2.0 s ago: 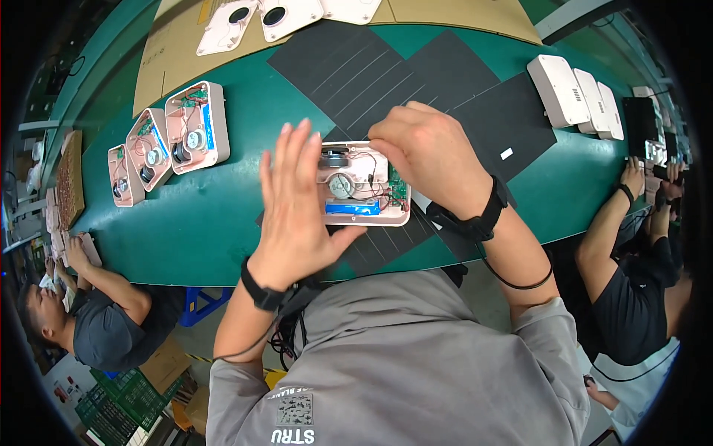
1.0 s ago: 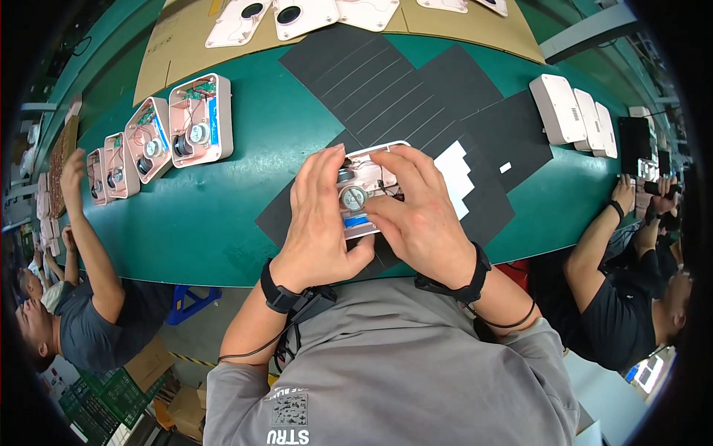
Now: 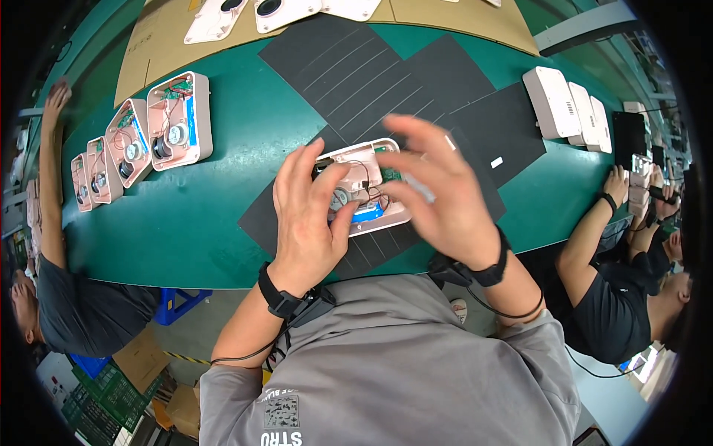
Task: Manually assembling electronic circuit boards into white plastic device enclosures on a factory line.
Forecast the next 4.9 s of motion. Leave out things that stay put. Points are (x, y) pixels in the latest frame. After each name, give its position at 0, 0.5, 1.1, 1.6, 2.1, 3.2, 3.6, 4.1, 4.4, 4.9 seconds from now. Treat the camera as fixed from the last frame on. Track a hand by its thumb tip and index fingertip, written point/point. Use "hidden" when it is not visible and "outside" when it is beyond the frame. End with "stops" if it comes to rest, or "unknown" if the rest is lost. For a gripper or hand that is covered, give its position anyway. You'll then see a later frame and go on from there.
pale plastic lid with vent slots: (286, 10) (286, 10) (286, 10) (286, 10) (286, 10) (286, 10) (286, 10) (286, 10) (286, 10) outside
left hand: (347, 201)/(346, 161) (350, 201)/(368, 186) (352, 206)/(369, 189) (347, 201)/(367, 184) (349, 202)/(369, 183) (350, 202)/(368, 182) (347, 200)/(368, 180) (351, 203)/(369, 183) (352, 206)/(369, 183) (346, 202)/(312, 143)
right hand: (389, 189)/(387, 171) (406, 215)/(404, 199) (383, 202)/(380, 190) (394, 208)/(391, 194) (383, 197)/(388, 188) (386, 196)/(382, 185) (394, 209)/(389, 190) (385, 206)/(380, 191) (367, 89)/(368, 79) (322, 11)/outside

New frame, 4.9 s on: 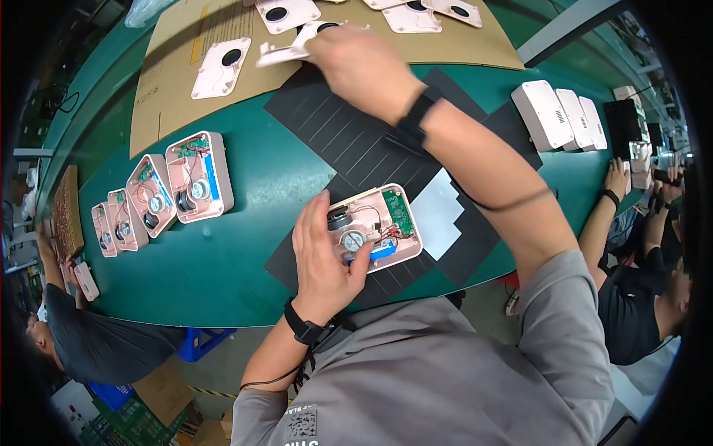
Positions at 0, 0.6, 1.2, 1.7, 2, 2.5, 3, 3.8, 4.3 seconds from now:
open pale plastic enclosure with electronics: (369, 231) (381, 241) (357, 218) (353, 208) (355, 206) (386, 220) (405, 234) (507, 118) (555, 122)
pale plastic lid with vent slots: (292, 50) (462, 193) (377, 258) (366, 240) (368, 237) (386, 235) (401, 238) (520, 111) (565, 116)
left hand: (358, 241)/(322, 194) (365, 254)/(326, 202) (345, 281)/(347, 286) (335, 256)/(339, 271) (338, 260)/(334, 269) (392, 290)/(385, 229) (382, 279)/(374, 222) (382, 276)/(379, 234) (238, 199)/(213, 193)
right hand: (315, 65)/(317, 51) (495, 207)/(500, 166) (429, 231)/(425, 213) (416, 216)/(417, 205) (414, 214)/(414, 195) (402, 222)/(411, 211) (377, 224)/(398, 220) (523, 126)/(498, 137) (567, 139)/(555, 139)

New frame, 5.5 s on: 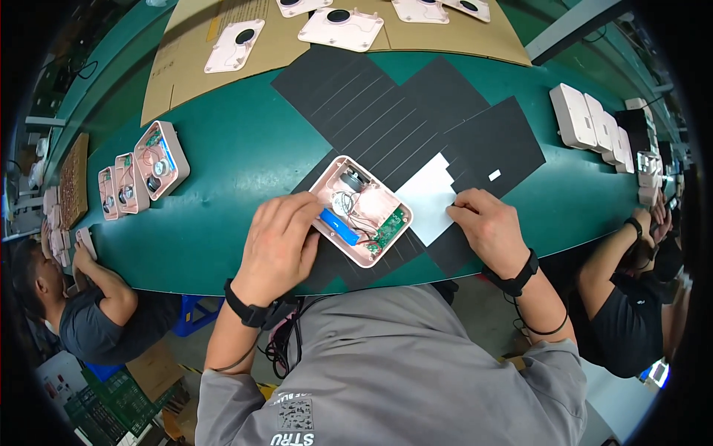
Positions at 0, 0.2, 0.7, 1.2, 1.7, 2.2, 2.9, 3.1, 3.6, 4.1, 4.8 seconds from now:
open pale plastic enclosure with electronics: (360, 211) (358, 212) (357, 211) (349, 208) (345, 209) (344, 210) (344, 217) (343, 218) stops
small black tape strip: hidden (457, 206) (461, 207) (388, 228) (369, 233) (370, 226) (371, 229) (370, 226) (373, 231) (369, 235) (363, 241)
left hand: (318, 239)/(315, 218) (344, 245)/(327, 216) (362, 241)/(352, 233) (370, 238)/(368, 230) (359, 245)/(359, 237) (351, 239)/(357, 219) (357, 255)/(352, 234) (373, 256)/(363, 241) (357, 252)/(358, 251) stops
right hand: (463, 218)/(455, 211) (465, 215)/(463, 212) (474, 207)/(471, 204) (405, 229)/(401, 224) (374, 225)/(371, 222) (378, 217)/(377, 216) (379, 218)/(380, 216) (376, 217)/(377, 213) (378, 220)/(380, 220) (374, 233)/(372, 231) (374, 237)/(366, 232)

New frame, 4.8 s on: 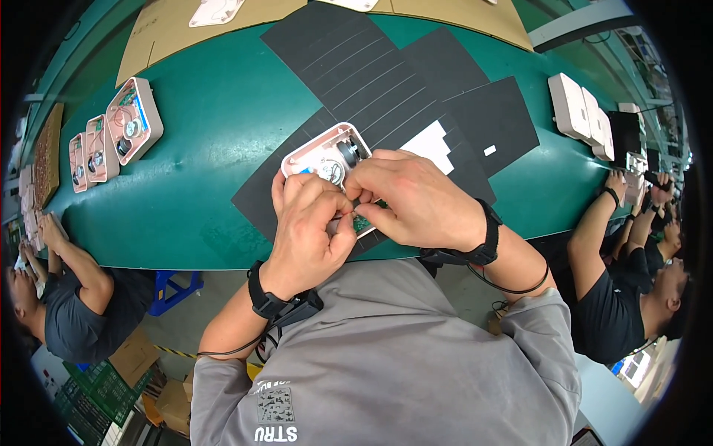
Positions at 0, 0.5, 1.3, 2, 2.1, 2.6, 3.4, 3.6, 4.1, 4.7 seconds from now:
open pale plastic enclosure with electronics: (333, 182) (318, 181) (337, 180) stops
left hand: (347, 217)/(345, 215) (318, 209)/(314, 210) (346, 214)/(344, 206) (349, 212)/(346, 205) (348, 213)/(345, 205) (344, 219)/(343, 212) (349, 222)/(348, 216) (350, 223)/(348, 217) (343, 214)/(343, 206) (342, 209)/(345, 202)
right hand: (368, 203)/(360, 196) (334, 203)/(334, 179) (368, 208)/(363, 198) (374, 205)/(367, 201) (371, 206)/(366, 202) (370, 211)/(361, 207) (373, 215)/(368, 210) (372, 214)/(367, 208) (369, 205)/(365, 199) (368, 203)/(365, 199)

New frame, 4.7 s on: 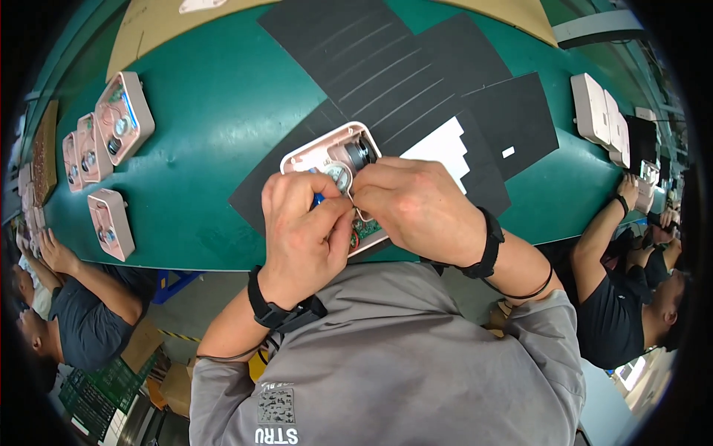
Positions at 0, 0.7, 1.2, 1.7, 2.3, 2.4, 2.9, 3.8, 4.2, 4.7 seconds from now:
open pale plastic enclosure with electronics: (338, 186) (363, 195) (376, 206) (388, 202) (383, 194) (382, 198) (383, 195) (401, 194) (401, 190) (394, 151)
pale plastic lid with vent slots: hidden outside (490, 78) (478, 138) (484, 136) (484, 136) (484, 136) (479, 136) (504, 152) (425, 205)
left hand: (343, 214)/(346, 208) (334, 240)/(341, 203) (329, 222)/(378, 141) (368, 231)/(341, 150) (362, 201)/(344, 147) (363, 199)/(348, 146) (365, 200)/(373, 171) (374, 197)/(383, 188) (373, 198)/(379, 191) (343, 229)/(340, 219)
right hand: (371, 209)/(368, 205) outside (524, 95)/(494, 98) (488, 183)/(491, 198) (403, 211)/(406, 198) (403, 211)/(407, 198) (406, 199)/(408, 190) (480, 132)/(506, 97) (529, 139)/(529, 121) (464, 200)/(472, 154)

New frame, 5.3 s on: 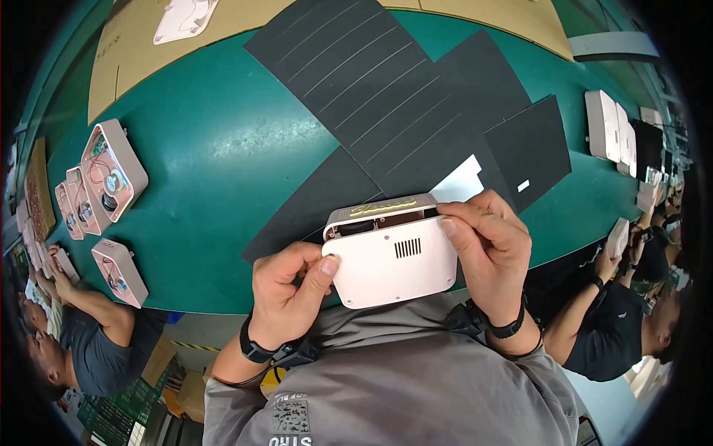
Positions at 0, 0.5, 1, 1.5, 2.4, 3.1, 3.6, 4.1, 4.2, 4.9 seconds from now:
open pale plastic enclosure with electronics: (382, 221) (380, 209) (412, 246) (418, 261) (578, 117) (592, 115) stops
open pale plastic enclosure with electronics: (114, 171) (114, 171) (114, 171) (114, 171) (115, 162) (178, 190) (376, 214) (371, 217) (370, 218) (376, 224)
pale plastic lid with vent slots: (391, 261) (387, 251) (403, 253) (403, 254) (593, 119) (602, 113) stops
black tape sheet with exposed white backing: (468, 182) (468, 182) (468, 182) (468, 182) (468, 182) (501, 177) (476, 195) stops
left hand: (335, 262)/(332, 262) (333, 252)/(327, 252) (393, 290)/(409, 233) (378, 277)/(396, 223) (164, 168)/(130, 166) (213, 233)/(191, 232) (360, 264)/(366, 258) (336, 262)/(346, 250) (325, 258)/(336, 245) (382, 233)/(394, 213)
right hand: (442, 226)/(440, 208) (436, 212)/(441, 185) (425, 215)/(438, 200) (393, 224)/(415, 216) (597, 137)/(571, 134) (502, 211)/(519, 188) (493, 202)/(489, 194) (501, 204)/(500, 199) (500, 204)/(499, 197) (508, 208)/(507, 204)

